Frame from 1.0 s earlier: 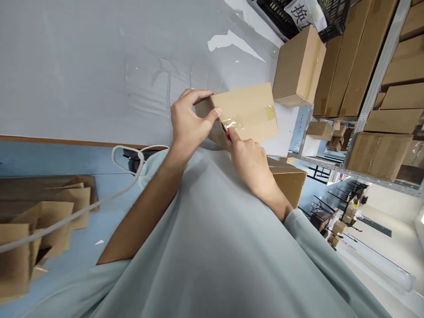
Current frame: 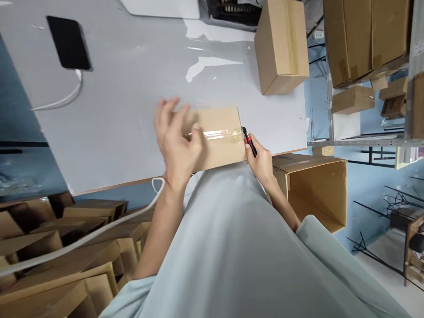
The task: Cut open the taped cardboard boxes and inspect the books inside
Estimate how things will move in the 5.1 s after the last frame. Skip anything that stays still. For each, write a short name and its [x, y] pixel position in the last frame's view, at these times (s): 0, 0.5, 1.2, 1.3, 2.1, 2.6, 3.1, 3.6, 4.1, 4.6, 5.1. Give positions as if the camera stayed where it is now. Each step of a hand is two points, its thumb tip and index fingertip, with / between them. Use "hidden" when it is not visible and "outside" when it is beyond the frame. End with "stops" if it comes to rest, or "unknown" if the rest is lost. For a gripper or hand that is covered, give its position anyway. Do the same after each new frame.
small taped cardboard box: [213, 138] [205, 138] [202, 138] [202, 137] [206, 135] [206, 134] [205, 134] [202, 138] [176, 142] [217, 129] [205, 130]
red and black utility knife: [249, 141] [248, 144] [246, 142] [246, 141] [246, 140] [245, 140] [245, 143] [272, 143] [235, 139] [262, 123] [203, 134]
left hand: [205, 125]/[197, 109] [237, 135]/[239, 128] [239, 137]/[241, 126] [238, 137]/[241, 126] [240, 140]/[241, 125] [240, 141]/[240, 124] [238, 135]/[241, 125] [229, 138]/[230, 124] [154, 147]/[158, 131] [184, 145]/[181, 134] [186, 147]/[181, 131]
right hand: [248, 145]/[247, 133] [249, 150]/[247, 135] [248, 149]/[246, 134] [249, 149]/[245, 134] [246, 148]/[244, 133] [247, 149]/[246, 135] [249, 153]/[243, 145] [266, 144]/[267, 143] [229, 130]/[232, 139] [256, 115]/[259, 123] [199, 138]/[203, 135]

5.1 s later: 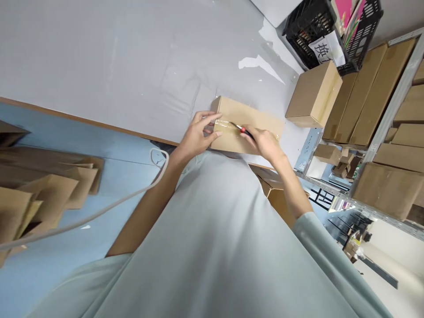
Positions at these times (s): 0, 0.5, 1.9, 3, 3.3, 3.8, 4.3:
small taped cardboard box: [246, 127] [244, 125] [243, 130] [254, 140] [258, 140] [260, 137] [260, 137]
red and black utility knife: [244, 131] [232, 126] [283, 146] [287, 150] [287, 149] [287, 150] [284, 159]
left hand: [224, 133]/[222, 115] [223, 132]/[222, 115] [222, 130]/[213, 110] [228, 138]/[221, 111] [236, 149]/[239, 112] [245, 145]/[245, 110] [242, 125]/[249, 105]
right hand: [242, 133]/[241, 130] [232, 129]/[231, 126] [284, 147]/[281, 145] [283, 147]/[281, 142] [283, 148]/[282, 142] [284, 149]/[283, 139] [280, 160]/[281, 147]

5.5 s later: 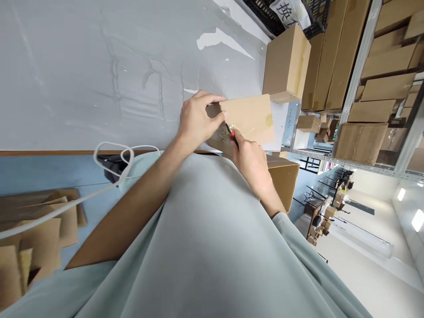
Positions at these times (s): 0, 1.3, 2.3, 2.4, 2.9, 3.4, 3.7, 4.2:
small taped cardboard box: [240, 124] [245, 124] [241, 122] [236, 119] [237, 116] [230, 114] [226, 114] [230, 114]
red and black utility knife: [233, 137] [236, 153] [270, 138] [264, 137] [260, 134] [258, 123] [257, 124] [259, 133]
left hand: [224, 114]/[226, 102] [236, 114]/[214, 96] [236, 111]/[211, 91] [224, 104]/[202, 87] [259, 122]/[258, 116] [258, 124]/[257, 116] stops
right hand: [237, 147]/[235, 138] [240, 163]/[238, 147] [266, 138]/[266, 129] [263, 139]/[261, 129] [261, 136]/[255, 125] [258, 126]/[255, 110] [260, 127]/[255, 115] [262, 139]/[257, 132]

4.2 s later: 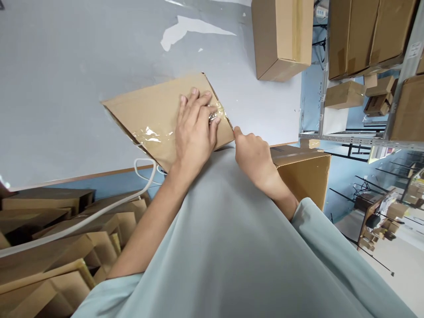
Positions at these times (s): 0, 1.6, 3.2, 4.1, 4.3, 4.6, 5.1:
small taped cardboard box: [170, 119] [173, 119] [189, 127] [167, 124] [167, 123] [166, 124] [172, 124]
red and black utility knife: [234, 132] [228, 122] [242, 122] [147, 132] [148, 131] [146, 131] [183, 124]
right hand: [236, 139]/[235, 130] [239, 134]/[229, 130] [236, 122]/[236, 121] [143, 135]/[150, 130] [147, 133]/[155, 129] [145, 135]/[155, 130] [152, 136]/[163, 136]

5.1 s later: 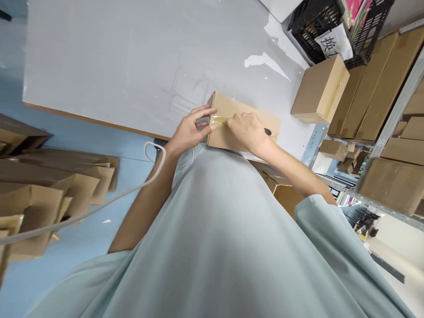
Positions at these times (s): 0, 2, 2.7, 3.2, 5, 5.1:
small taped cardboard box: [242, 124] [250, 128] [255, 128] [252, 129] [258, 132] [261, 131]
red and black utility knife: [252, 127] [277, 137] [285, 137] [284, 143] [277, 154] [277, 154]
left hand: [218, 128]/[217, 112] [232, 117]/[225, 102] [235, 131]/[230, 101] [236, 129]/[222, 107] unknown
right hand: [229, 126]/[228, 128] [277, 143]/[275, 129] [284, 137]/[281, 131] [289, 139]/[283, 135] [293, 138]/[291, 126] [296, 138]/[294, 127]

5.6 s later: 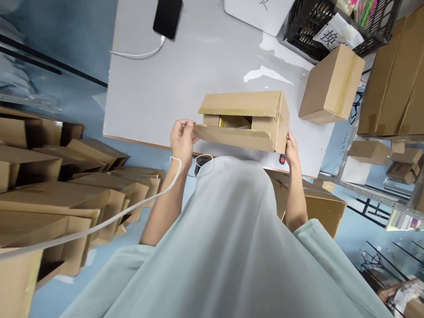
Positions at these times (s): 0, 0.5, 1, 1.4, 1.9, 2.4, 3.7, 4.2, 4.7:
small taped cardboard box: [244, 124] [248, 134] [247, 136] [246, 139] [249, 132] [248, 131] [250, 128] [252, 126] [249, 128]
yellow cartoon-cover book: [229, 123] [248, 138] [248, 138] [248, 138] [248, 138] [248, 138] [248, 138] hidden hidden
left hand: [192, 120]/[194, 124] [220, 139]/[218, 140] [219, 151]/[217, 147] [219, 157]/[221, 143] [227, 159]/[229, 149] [226, 154]/[229, 156] [260, 139]/[260, 139] unknown
right hand: [285, 136]/[280, 129] [289, 133]/[287, 126] [265, 137]/[274, 115] [263, 139]/[266, 125] [273, 94]/[277, 108] [272, 91]/[277, 107] [280, 142]/[273, 137] stops

